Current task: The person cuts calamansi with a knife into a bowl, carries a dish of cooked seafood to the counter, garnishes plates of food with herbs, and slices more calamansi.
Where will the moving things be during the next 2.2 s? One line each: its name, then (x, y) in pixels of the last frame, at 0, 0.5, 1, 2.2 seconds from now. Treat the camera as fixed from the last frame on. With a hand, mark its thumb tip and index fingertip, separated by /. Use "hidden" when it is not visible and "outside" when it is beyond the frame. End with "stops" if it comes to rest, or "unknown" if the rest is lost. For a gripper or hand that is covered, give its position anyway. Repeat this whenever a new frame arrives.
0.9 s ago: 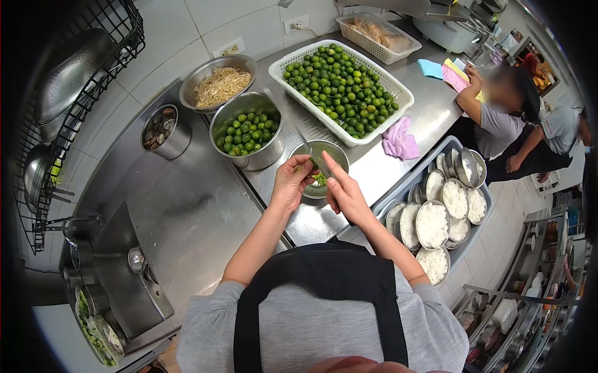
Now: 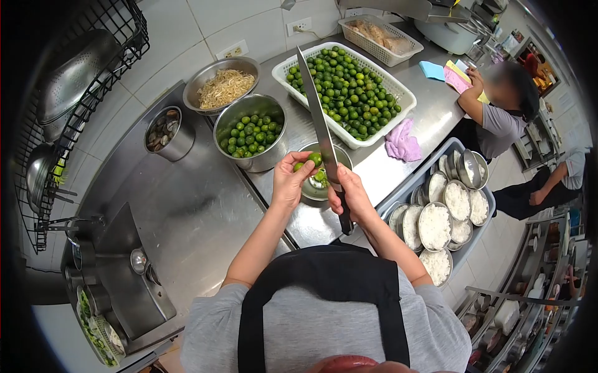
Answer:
long knife with black handle: (324, 140) (327, 147) (303, 147) (329, 157)
small green calamansi: (316, 159) (317, 166) (335, 164) hidden
left hand: (310, 161)/(308, 154) (313, 165)/(312, 158) (330, 171)/(328, 158) (273, 151)/(270, 143)
right hand: (343, 164)/(324, 166) (348, 178)/(340, 159) (341, 198)/(347, 162) (348, 192)/(342, 169)

